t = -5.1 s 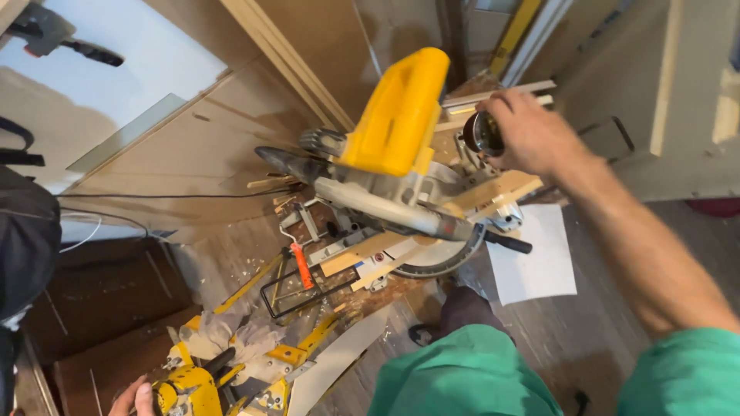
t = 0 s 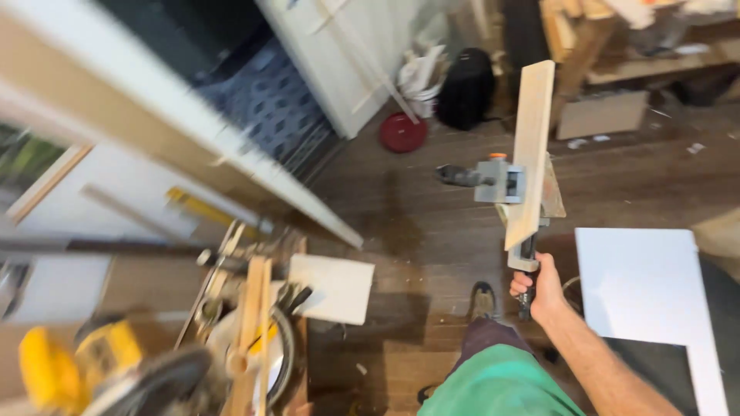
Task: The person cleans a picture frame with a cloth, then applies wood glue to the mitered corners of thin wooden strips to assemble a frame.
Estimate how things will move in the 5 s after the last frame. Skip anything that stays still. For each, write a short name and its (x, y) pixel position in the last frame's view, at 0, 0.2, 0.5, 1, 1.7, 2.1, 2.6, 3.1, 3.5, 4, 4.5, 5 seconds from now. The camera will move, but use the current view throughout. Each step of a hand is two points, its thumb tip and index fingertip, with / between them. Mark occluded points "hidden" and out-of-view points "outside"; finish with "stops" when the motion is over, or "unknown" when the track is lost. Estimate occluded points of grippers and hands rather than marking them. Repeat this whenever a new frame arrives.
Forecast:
gray metal corner clamp: (515, 208) (562, 190) (608, 176) (734, 139) outside outside outside outside outside outside outside outside
pale mitered wood slat: (530, 154) (573, 138) (636, 131) outside outside outside outside outside outside outside outside outside
paint-stained triangular wood block: (550, 196) (601, 174) (654, 169) outside outside outside outside outside outside outside outside outside
left hand: (488, 386)/(459, 375) (358, 332)/(343, 321) unknown
right hand: (536, 250)/(526, 267) (586, 233)/(584, 244) (625, 216)/(619, 224) (681, 174)/(667, 178) outside outside outside outside outside outside outside outside

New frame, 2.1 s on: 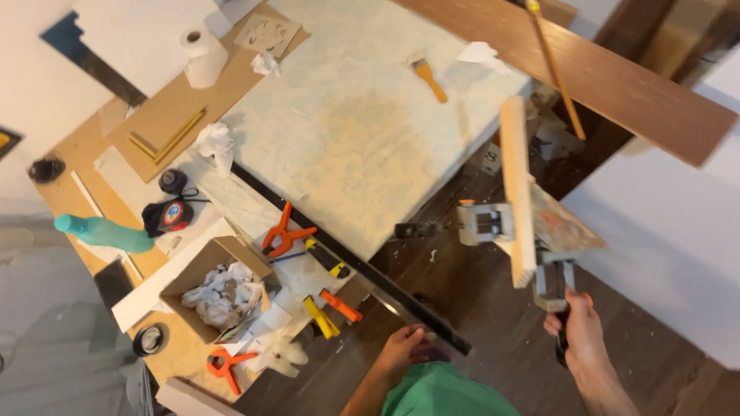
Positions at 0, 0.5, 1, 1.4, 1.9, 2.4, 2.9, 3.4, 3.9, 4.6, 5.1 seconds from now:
gray metal corner clamp: (523, 245) (449, 170) (488, 178) (474, 158) (400, 175) (381, 142) (397, 144) (408, 150) (382, 143) (373, 150) (379, 170)
pale mitered wood slat: (518, 192) (419, 147) (445, 181) (434, 181) (371, 203) (357, 171) (375, 181) (388, 186) (352, 166) (345, 180) (366, 203)
paint-stained triangular wood block: (560, 226) (454, 144) (476, 155) (450, 152) (378, 174) (359, 145) (377, 150) (389, 157) (360, 145) (347, 151) (356, 178)
crumpled white tissue: (481, 54) (481, 54) (481, 54) (481, 54) (462, 63) (440, 87) (390, 52) (319, 77) (318, 56) stops
flat wooden paintbrush: (428, 77) (428, 77) (428, 77) (428, 77) (428, 77) (420, 100) (382, 76) (318, 106) (325, 102) stops
long-handled feather duster: (549, 55) (549, 55) (549, 55) (549, 55) (549, 55) (549, 55) (550, 54) (550, 52) (551, 50) (519, 41) (382, 43)
left hand: (421, 332)/(425, 329) (418, 336)/(415, 339) (492, 245)/(458, 236) (481, 210)/(460, 211) (420, 215)/(422, 222) (405, 179)/(411, 189) (421, 170)/(417, 183) (427, 170)/(423, 183) (402, 170)/(404, 179) (398, 179)/(407, 190) (415, 195)/(425, 204)
right hand: (566, 288)/(572, 307) (495, 176)/(505, 185) (536, 133)/(531, 133) (502, 117)/(519, 117) (449, 67)/(463, 56) (443, 89)/(436, 86) (390, 60)/(389, 57) (333, 91)/(313, 76) (520, 21)/(535, 14) (516, 54)/(524, 49) (389, 86)/(392, 90)

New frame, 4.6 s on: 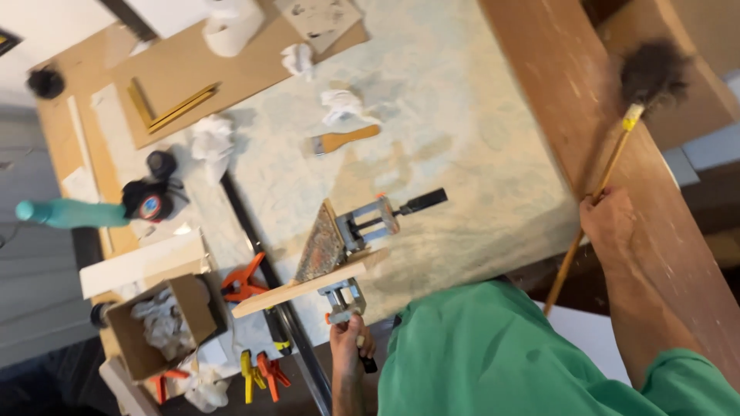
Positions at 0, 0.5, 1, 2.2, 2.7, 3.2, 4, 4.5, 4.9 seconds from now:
gray metal corner clamp: (350, 257) (336, 298) (351, 299) (475, 407) (463, 372) (502, 314) (504, 300) (498, 266) (495, 278)
pale mitered wood slat: (301, 289) (312, 329) (315, 324) (395, 388) (407, 351) (442, 310) (444, 300) (441, 258) (441, 256)
paint-stained triangular wood block: (321, 247) (312, 295) (325, 291) (427, 371) (434, 337) (472, 289) (471, 278) (465, 239) (468, 239)
long-handled feather duster: (607, 173) (433, 105) (299, 136) stops
long brown laminate plank: (601, 150) (601, 150) (601, 150) (505, 245) (484, 146) stops
left hand: (356, 313)/(359, 329) (356, 358)/(366, 363) (354, 362)/(354, 380) outside outside/(445, 414) (494, 380)/(469, 371) (513, 381)/(493, 378) (496, 348)/(470, 341) (508, 362)/(486, 358)
right hand: (588, 197)/(603, 194) (410, 175)/(414, 176) (537, 236)/(536, 230) outside/(527, 411) (552, 393)/(546, 372) (578, 298)/(575, 285) (562, 267)/(566, 262) (554, 230)/(554, 207) (513, 277)/(503, 254)

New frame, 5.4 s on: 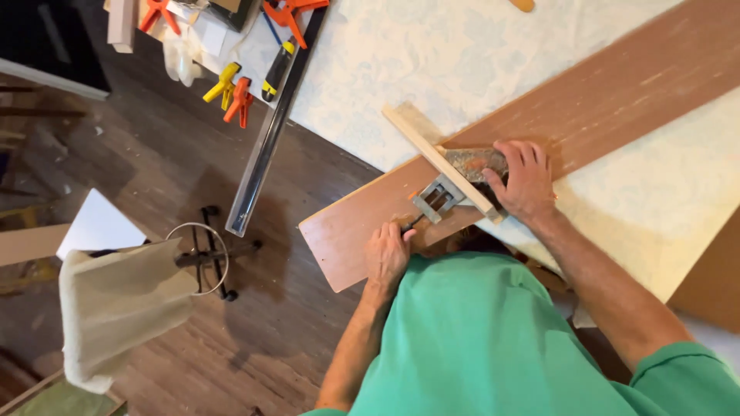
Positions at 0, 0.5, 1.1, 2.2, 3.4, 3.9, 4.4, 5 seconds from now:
gray metal corner clamp: (462, 192) (472, 194) (486, 191) (494, 185) (487, 194) stops
pale mitered wood slat: (443, 163) (438, 166) (531, 90) (581, 97) stops
paint-stained triangular wood block: (472, 162) (472, 162) (472, 162) (597, 112) hidden hidden hidden (678, 90)
left hand: (415, 234)/(397, 232) (436, 248)/(411, 233) (456, 209)/(432, 184) (474, 213)/(457, 179) (407, 67)/(388, 48) (414, 63)/(396, 46) (408, 63)/(391, 45) (414, 86)/(417, 69)
right hand: (483, 170)/(497, 144) (496, 189)/(503, 169) (579, 157)/(593, 144) (623, 86)/(590, 100) outside unknown

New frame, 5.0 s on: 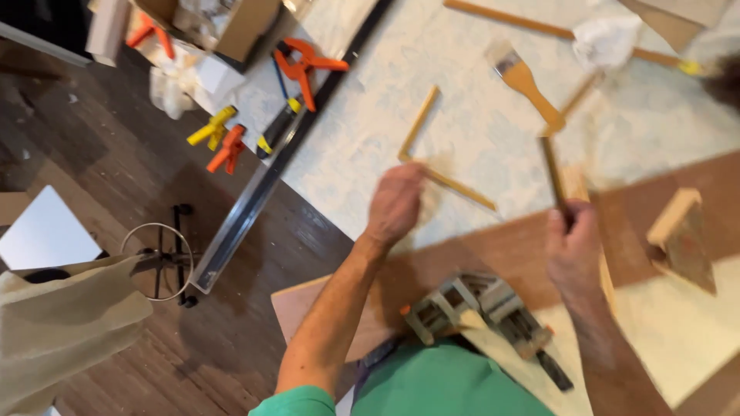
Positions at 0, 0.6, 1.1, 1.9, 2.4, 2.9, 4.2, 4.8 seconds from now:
L-shaped gold frame piece: (407, 159) (376, 288) outside outside outside outside hidden outside
L-shaped gold frame piece: (546, 136) (557, 222) (557, 222) hidden hidden hidden hidden hidden
left hand: (417, 189)/(424, 171) (473, 318)/(475, 310) outside outside outside outside outside outside
right hand: (556, 212)/(569, 204) (544, 294)/(557, 282) (403, 394)/(397, 381) unknown

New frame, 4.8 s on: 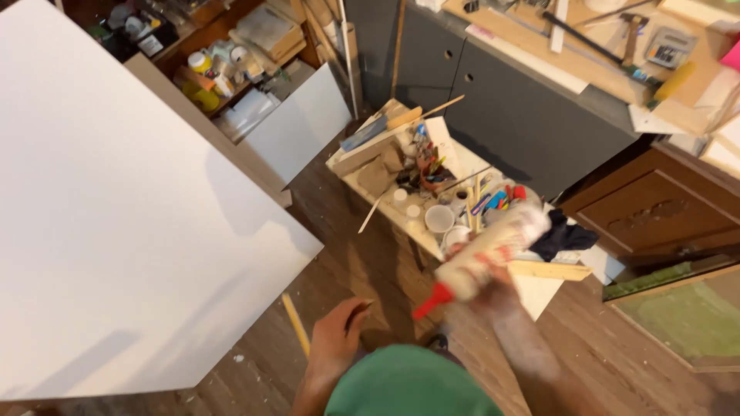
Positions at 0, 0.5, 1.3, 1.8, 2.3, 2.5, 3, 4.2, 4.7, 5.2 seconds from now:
L-shaped gold frame piece: (303, 341) (309, 306) (297, 280) (291, 275) (297, 278) (298, 281) (300, 283) (301, 281) (362, 314) (364, 321)
white glue bottle with red nozzle: (488, 257) (486, 268) (480, 296) (464, 273) (492, 288) (497, 292) (495, 298) (490, 280) (544, 298) (508, 309)
left hand: (362, 314)/(367, 303) (368, 311)/(374, 301) (388, 311)/(385, 306) (396, 290)/(402, 288) (401, 293)/(407, 292) (405, 297)/(407, 294) (405, 300)/(407, 295) (407, 301)/(406, 293) (300, 282)/(289, 303) (302, 279)/(283, 301)
right hand: (500, 268)/(488, 257) outside (531, 334)/(548, 274) (498, 317)/(525, 266) (511, 324)/(549, 280) (515, 325)/(555, 288) (512, 329)/(546, 296) (511, 315)/(536, 279) (566, 325)/(593, 280) (512, 344)/(538, 299)

